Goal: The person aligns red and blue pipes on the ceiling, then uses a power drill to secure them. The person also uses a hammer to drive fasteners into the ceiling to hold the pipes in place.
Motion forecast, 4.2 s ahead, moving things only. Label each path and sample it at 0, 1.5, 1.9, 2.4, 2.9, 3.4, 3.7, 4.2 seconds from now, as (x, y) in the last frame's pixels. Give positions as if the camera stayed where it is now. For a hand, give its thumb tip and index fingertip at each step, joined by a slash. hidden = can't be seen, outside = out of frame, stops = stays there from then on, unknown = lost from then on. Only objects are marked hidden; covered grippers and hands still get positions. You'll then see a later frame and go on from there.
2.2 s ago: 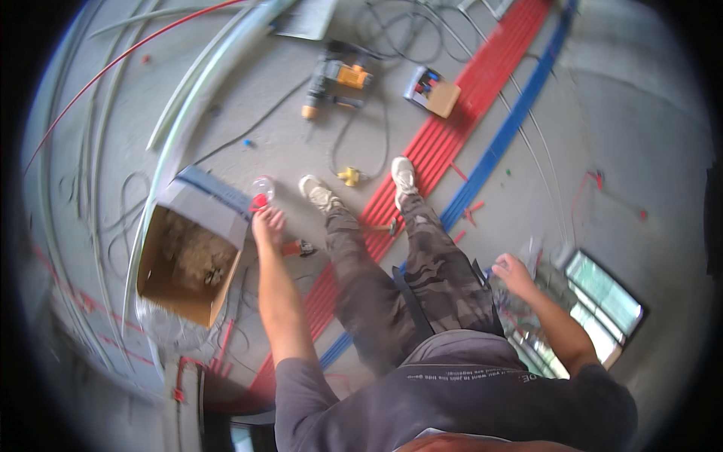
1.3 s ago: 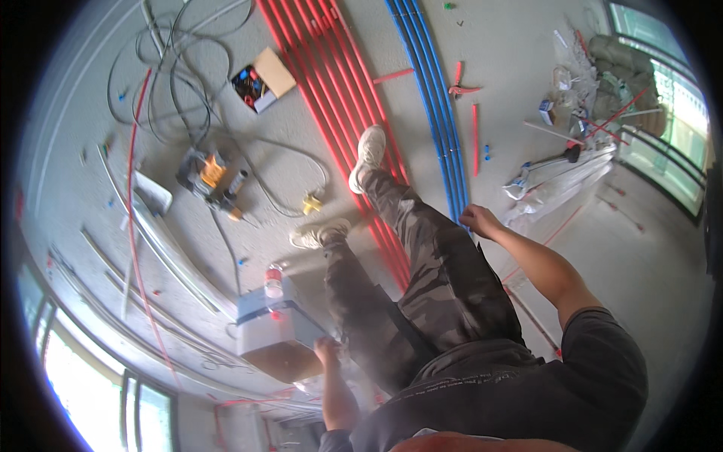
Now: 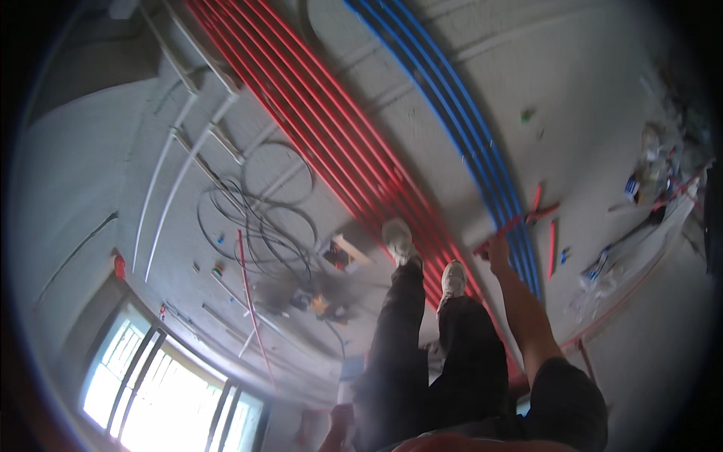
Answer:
short red pipe piece: (497, 236) outside outside outside outside outside outside outside
left hand: (347, 406)/(349, 406) (415, 172)/(418, 166) outside unknown
right hand: (491, 235)/(489, 239) outside outside outside outside outside outside outside

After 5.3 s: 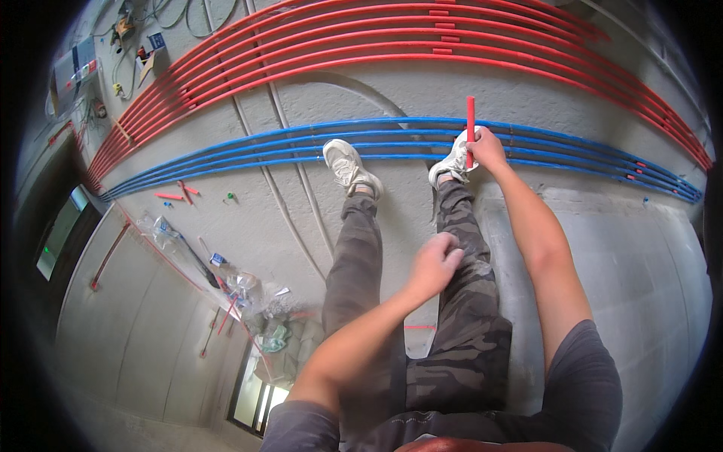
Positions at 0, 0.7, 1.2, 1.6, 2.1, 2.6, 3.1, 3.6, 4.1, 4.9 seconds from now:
short red pipe piece: (470, 132) (448, 160) (420, 138) (458, 118) (476, 90) (474, 89) (461, 88) (415, 84) (353, 94) (349, 93)
left hand: (459, 251)/(453, 244) (434, 229)/(431, 220) (438, 228)/(443, 219) (435, 234)/(437, 224) (433, 232)/(435, 222) (438, 235)/(440, 225) (440, 232)/(442, 222) (441, 231)/(443, 220) (439, 223)/(441, 213) (434, 234)/(437, 219)
right hand: (469, 144)/(476, 141) (450, 170)/(458, 168) (426, 146)/(433, 142) (457, 127)/(468, 123) (472, 100)/(481, 96) (468, 98)/(480, 93) (458, 70)/(469, 63) (412, 69)/(423, 64) (350, 79)/(360, 73) (348, 77)/(358, 75)

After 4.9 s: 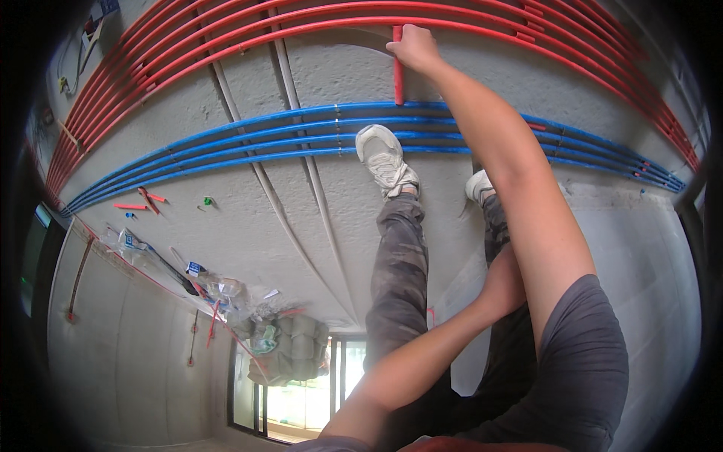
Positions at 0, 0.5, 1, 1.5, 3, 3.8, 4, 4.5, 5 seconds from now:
left hand: (538, 265)/(537, 247) (530, 255)/(531, 240) (517, 270)/(522, 249) (516, 265)/(519, 247) (523, 254)/(525, 236) (531, 254)/(531, 247) (509, 260)/(509, 249) (418, 294)/(414, 281) (357, 312)/(354, 303)
right hand: (390, 45)/(401, 44) (497, 49)/(511, 55) (532, 48)/(561, 69) (531, 43)/(560, 64) (410, 29)/(411, 9) (420, 98)/(428, 73) (463, 156)/(466, 139) (577, 238)/(579, 227) (560, 287)/(561, 277)

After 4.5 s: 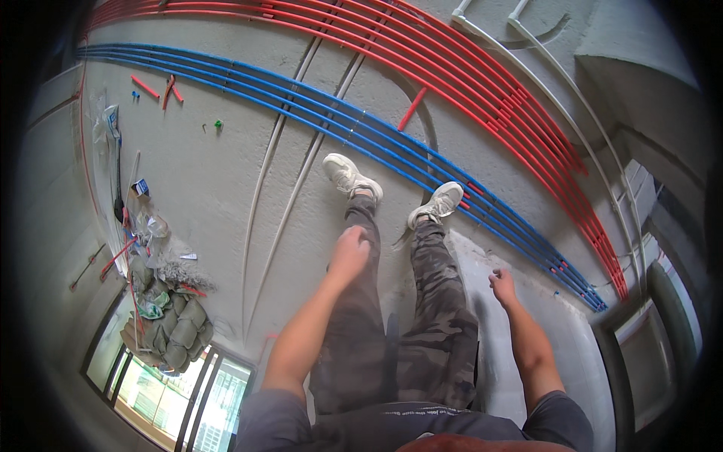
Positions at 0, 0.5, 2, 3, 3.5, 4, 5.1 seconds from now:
left hand: (365, 242)/(365, 233) (306, 245)/(305, 239) (254, 277)/(257, 270) (137, 166)/(140, 164) (91, 105)/(97, 105) unknown
right hand: (489, 276)/(492, 272) (470, 300)/(472, 296) (517, 189)/(517, 186) outside unknown

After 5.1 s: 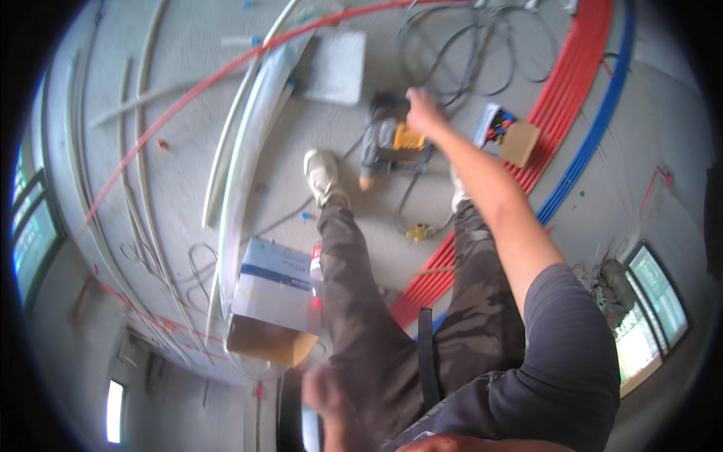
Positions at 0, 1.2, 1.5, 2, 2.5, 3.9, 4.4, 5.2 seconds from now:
gray and orange power drill: (393, 138) hidden (627, 100) (611, 148) (639, 45) (654, 105) (680, 103) (661, 124)
left hand: (329, 367)/(326, 362) (141, 217)/(146, 216) (100, 96)/(101, 114) unknown
right hand: (423, 107)/(422, 96) (687, 153)/(680, 140) (628, 93)/(621, 91) (625, 153)/(622, 152) (658, 53)/(655, 55) (665, 99)/(657, 105) unknown

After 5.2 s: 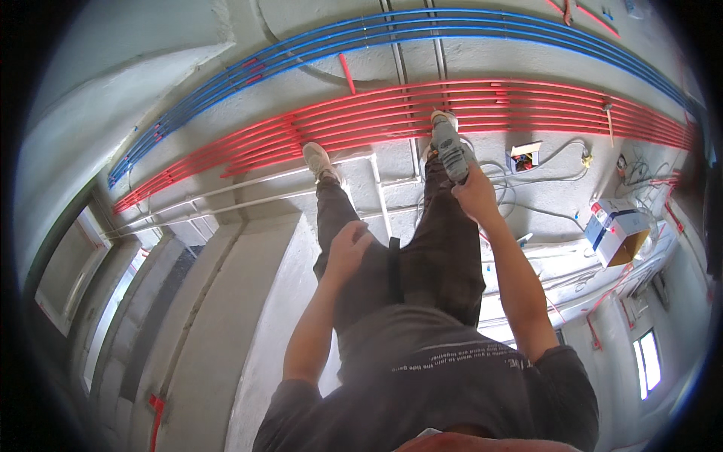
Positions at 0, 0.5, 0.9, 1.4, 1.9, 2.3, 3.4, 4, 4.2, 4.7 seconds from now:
gray and orange power drill: (450, 150) (385, 152) (376, 165) (395, 166) (393, 164) (392, 165) (384, 144) (383, 124) (384, 122) (384, 118)
left hand: (368, 234)/(365, 226) (371, 152)/(374, 154) (361, 148)/(361, 150) (303, 129)/(295, 123) (284, 128)/(281, 119) (298, 136)/(292, 131) (374, 138)/(388, 136) (369, 117)/(387, 113) (376, 115)/(387, 111) (374, 114)/(390, 118)
right hand: (458, 186)/(464, 170) (386, 183)/(395, 168) (374, 196)/(382, 184) (393, 198)/(398, 188) (390, 194)/(396, 182) (389, 196)/(395, 185) (381, 175)/(388, 164) (380, 148)/(389, 141) (380, 142)/(389, 137) (382, 136)/(390, 133)

